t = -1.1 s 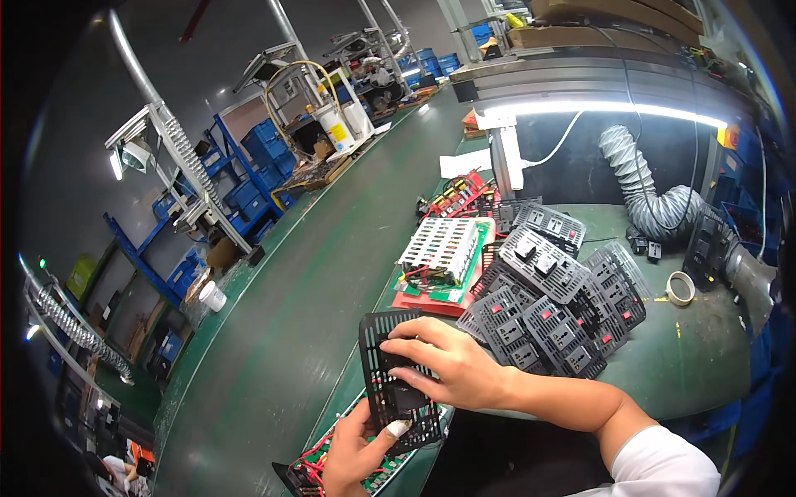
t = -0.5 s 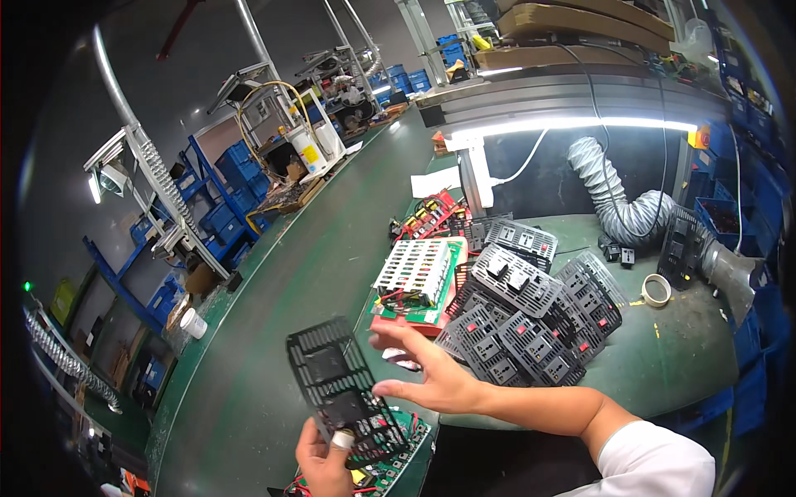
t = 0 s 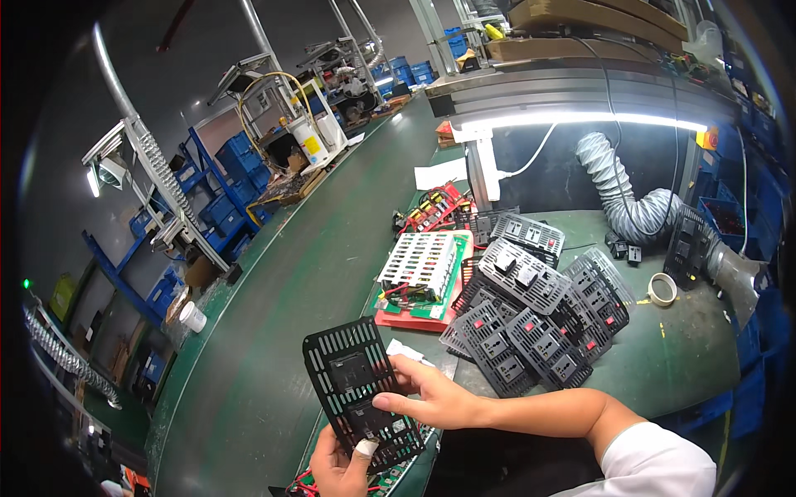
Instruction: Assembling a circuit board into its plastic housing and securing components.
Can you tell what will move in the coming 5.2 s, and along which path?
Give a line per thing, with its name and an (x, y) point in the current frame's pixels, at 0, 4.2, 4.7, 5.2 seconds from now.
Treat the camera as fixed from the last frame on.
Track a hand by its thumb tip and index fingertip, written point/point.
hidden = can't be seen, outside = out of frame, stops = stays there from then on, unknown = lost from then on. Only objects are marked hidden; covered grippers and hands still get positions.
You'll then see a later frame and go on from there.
black vented plastic socket panel: (362, 395) (408, 346) (408, 341) (409, 334)
right hand: (374, 401)/(369, 379) (414, 321)/(410, 308) (414, 318)/(413, 303) (416, 322)/(413, 298)

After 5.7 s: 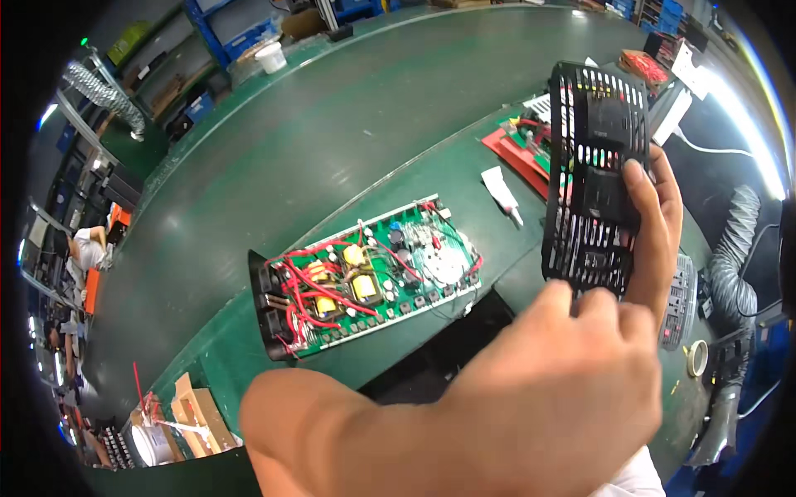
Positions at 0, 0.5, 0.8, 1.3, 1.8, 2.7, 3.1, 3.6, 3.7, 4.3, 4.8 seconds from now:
black vented plastic socket panel: (597, 180) (585, 184) (550, 185) (536, 173) (494, 197) (478, 192) (478, 182) (487, 126) (461, 165) (469, 196) (477, 190)
left hand: (578, 430)/(600, 384) (554, 338)/(550, 284) (410, 439)/(426, 404) (404, 220)/(416, 188) (413, 209)/(419, 202) (419, 208)/(416, 198) (419, 204)/(407, 180) (423, 179)/(425, 141) (373, 152)/(377, 115) (394, 143)/(384, 118) (433, 202)/(421, 197)
right hand: (629, 159)/(620, 142) (617, 165)/(610, 141) (560, 178)/(569, 159) (572, 146)/(533, 142) (487, 214)/(491, 180) (469, 221)/(482, 184) (477, 210)/(477, 174) (498, 204)/(491, 152) (543, 161)/(492, 162) (485, 215)/(467, 177) (480, 205)/(476, 171)

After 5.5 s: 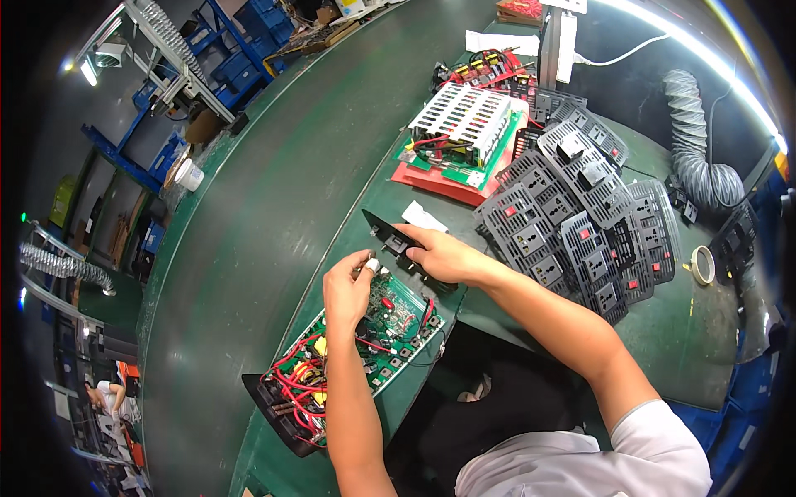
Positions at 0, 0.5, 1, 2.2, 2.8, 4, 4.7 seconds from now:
left hand: (368, 267)/(366, 256) (368, 269)/(368, 254) (375, 268)/(375, 254) (379, 312)/(382, 294) (394, 291)/(393, 278) stops

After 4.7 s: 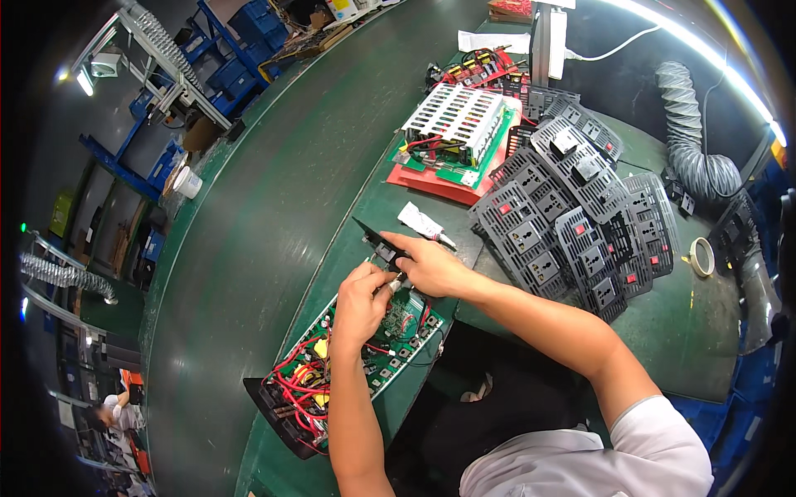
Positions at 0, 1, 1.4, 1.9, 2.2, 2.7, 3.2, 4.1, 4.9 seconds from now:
left hand: (389, 287)/(393, 276) (387, 288)/(391, 276) (389, 285)/(390, 274) (426, 345)/(427, 329) (386, 325)/(390, 313) (399, 339)/(395, 306) (428, 317)/(414, 306) (393, 295)/(386, 280) (393, 296)/(388, 284)
right hand: (401, 263)/(382, 235) (398, 264)/(377, 235) (397, 271)/(384, 236) (396, 264)/(385, 235) (395, 262)/(386, 237) (392, 265)/(385, 242) (378, 270)/(373, 246) (416, 279)/(400, 250) (416, 284)/(400, 255)

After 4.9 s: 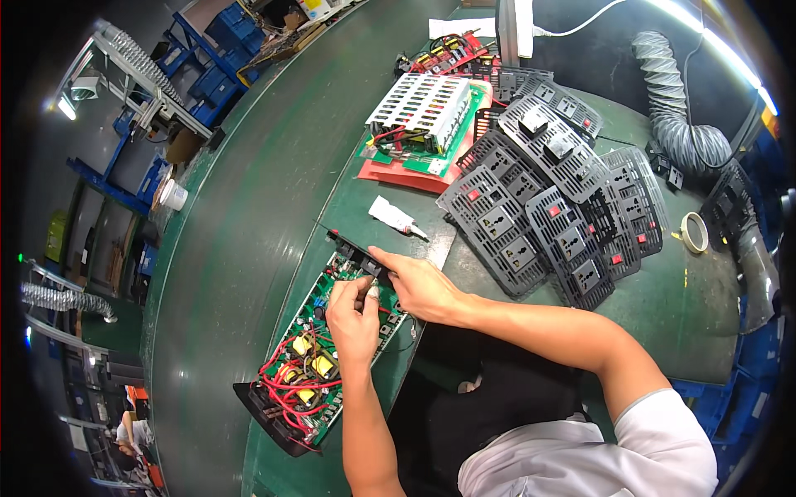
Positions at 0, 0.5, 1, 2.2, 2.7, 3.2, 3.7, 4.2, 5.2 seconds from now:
black vented plastic socket panel: (363, 257) (346, 259) (363, 251) (363, 253) (351, 257) (343, 242) (353, 240) (361, 249) (356, 253)
left hand: (370, 291)/(365, 279) (356, 294)/(353, 285) (373, 291)/(370, 280) (362, 314)/(358, 288) (329, 265)/(334, 258) (338, 254)/(329, 253) (335, 252)/(331, 254) (345, 270)/(342, 257) (342, 280)/(337, 270)

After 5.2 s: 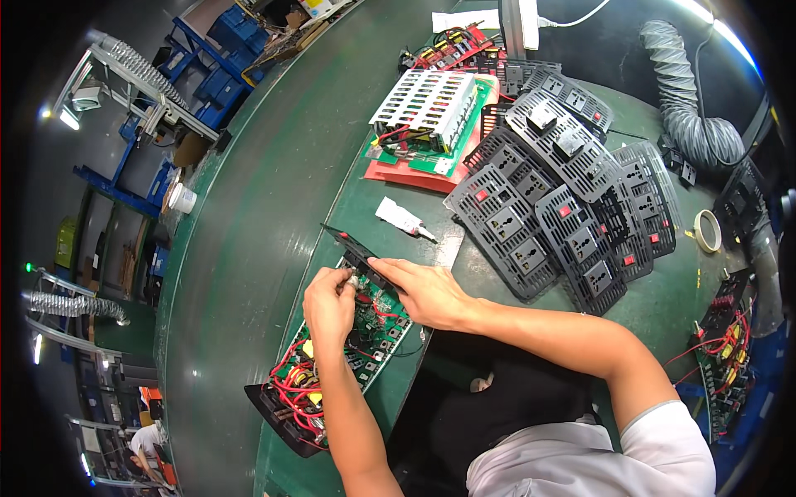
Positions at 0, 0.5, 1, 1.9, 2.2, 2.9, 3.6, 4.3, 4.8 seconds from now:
black vented plastic socket panel: (362, 257) (363, 254) (375, 253) hidden hidden hidden (354, 257) (377, 239) hidden
left hand: (349, 284)/(344, 274) (350, 275)/(350, 265) (299, 307)/(286, 288) (321, 316)/(312, 303) (328, 320)/(332, 302) (316, 299)/(319, 293) (319, 298)/(321, 287) (353, 276)/(353, 273) (386, 257)/(385, 251)
right hand: (405, 293)/(374, 260) (406, 293)/(377, 257) (405, 281)/(385, 242) (370, 346)/(370, 338) (357, 333)/(359, 322) (330, 257)/(329, 246) (383, 318)/(381, 302) (381, 259)/(386, 255) unknown

